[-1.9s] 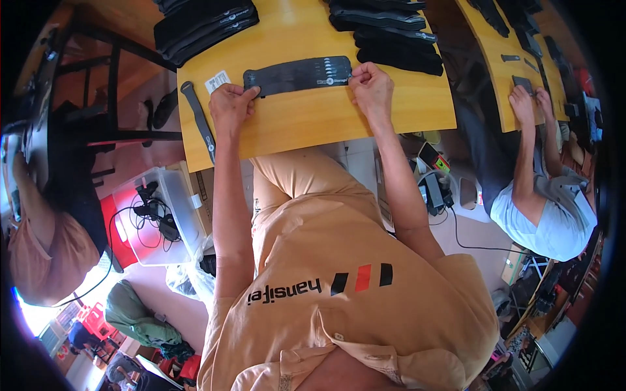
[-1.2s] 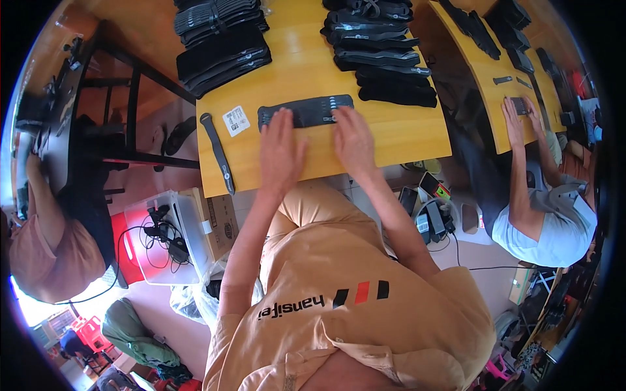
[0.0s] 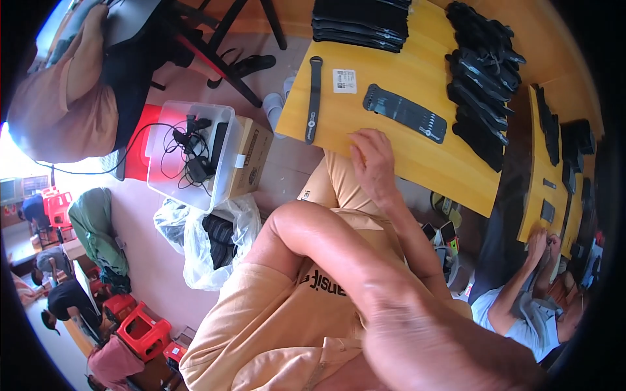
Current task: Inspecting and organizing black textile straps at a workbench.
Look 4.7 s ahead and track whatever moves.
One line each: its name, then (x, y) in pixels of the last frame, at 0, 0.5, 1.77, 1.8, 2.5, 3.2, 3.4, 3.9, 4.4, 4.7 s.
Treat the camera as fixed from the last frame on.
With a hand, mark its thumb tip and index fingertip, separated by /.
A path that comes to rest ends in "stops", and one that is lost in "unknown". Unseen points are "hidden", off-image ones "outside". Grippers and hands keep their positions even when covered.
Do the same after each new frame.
black strap with white logo: (315, 100) (315, 100) (322, 119) (322, 119) (318, 114) (319, 111) (319, 112) (320, 112) (309, 119) (307, 122)
right hand: (357, 147)/(354, 136) (305, 157)/(304, 126) (350, 165)/(349, 153) (352, 167)/(351, 155) (357, 170)/(356, 164) (358, 165)/(357, 161) (355, 165)/(356, 160) (352, 165)/(351, 159) (345, 162)/(346, 158) (344, 160)/(344, 156)

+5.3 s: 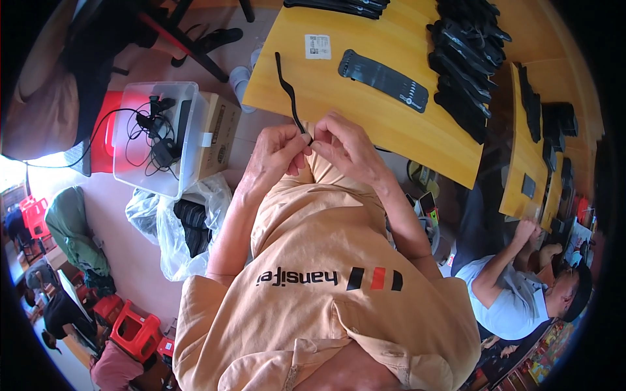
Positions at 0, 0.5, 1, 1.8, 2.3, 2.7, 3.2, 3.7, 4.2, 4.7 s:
black strap with white logo: (291, 96) (301, 105) (317, 100) (336, 126) (225, 151) (278, 61) (293, 59) stops
black strap with white logo: hidden hidden hidden hidden (533, 150) (516, 177) (486, 148) (382, 147) (370, 123) (369, 118)
left hand: (303, 137)/(305, 152) (304, 146)/(299, 166) (312, 129)/(306, 155) (311, 145)/(300, 177) (155, 173)/(153, 181) (242, 83)/(240, 108) (261, 89)/(255, 118) (367, 127)/(355, 99) (328, 107)/(319, 87) (327, 100)/(329, 94)
right hand: (317, 143)/(323, 138) (314, 152)/(321, 165) (320, 136)/(321, 149) (329, 142)/(341, 164) (536, 182)/(529, 191) (539, 192)/(532, 178) (513, 179)/(515, 167) (409, 178)/(407, 167) (407, 150)/(407, 136) (414, 139)/(414, 134)

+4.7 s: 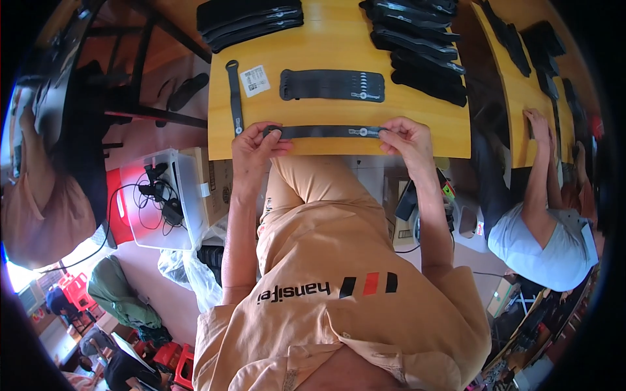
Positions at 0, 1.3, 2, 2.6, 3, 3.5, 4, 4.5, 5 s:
black strap with white logo: (326, 131) (330, 100) stops
left hand: (278, 131)/(280, 123) (284, 98)/(277, 100) (281, 99)/(276, 101) (281, 97)/(276, 100) (280, 98)/(276, 101) (281, 96)/(274, 98) stops
right hand: (382, 132)/(382, 127) (378, 103)/(378, 101) (381, 107)/(380, 101) stops

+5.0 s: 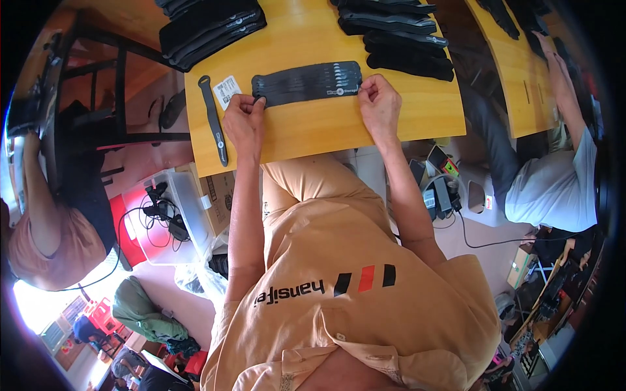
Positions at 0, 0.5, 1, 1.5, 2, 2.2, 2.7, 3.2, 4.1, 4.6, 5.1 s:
black strap with white logo: (213, 119) (213, 119) (213, 119) (213, 119) (207, 121) (207, 122) (237, 144) (231, 143) (223, 148) stops
left hand: (262, 98)/(253, 103) (250, 97)/(233, 90) (323, 110)/(294, 71) (313, 105)/(279, 72) (223, 149)/(205, 142) (223, 153)/(218, 154) (250, 159)/(254, 171) (244, 176)/(257, 172) (251, 172)/(256, 164) (253, 169)/(256, 164) (257, 167)/(262, 167)
right hand: (364, 91)/(365, 89) (375, 87)/(374, 80) (317, 104)/(314, 73) (316, 104)/(303, 77) (328, 120)/(323, 106) (311, 142)/(304, 131) (264, 192)/(252, 180) (262, 181)/(256, 173) (269, 181)/(263, 176) (271, 179)/(265, 176) (274, 167)/(270, 164)

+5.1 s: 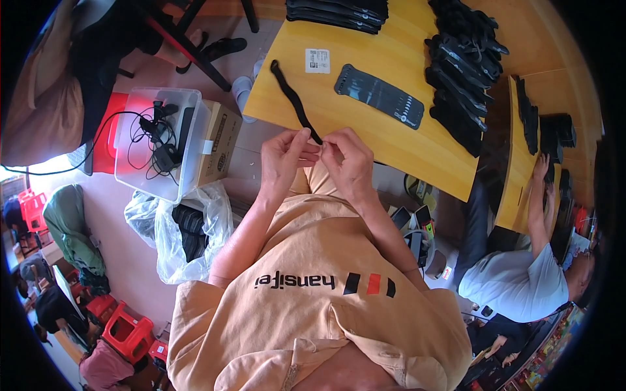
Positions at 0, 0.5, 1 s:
black strap with white logo: (295, 101) (300, 94) (307, 92)
right hand: (328, 144)/(327, 140) (319, 140)/(320, 136) (314, 142)/(315, 140)

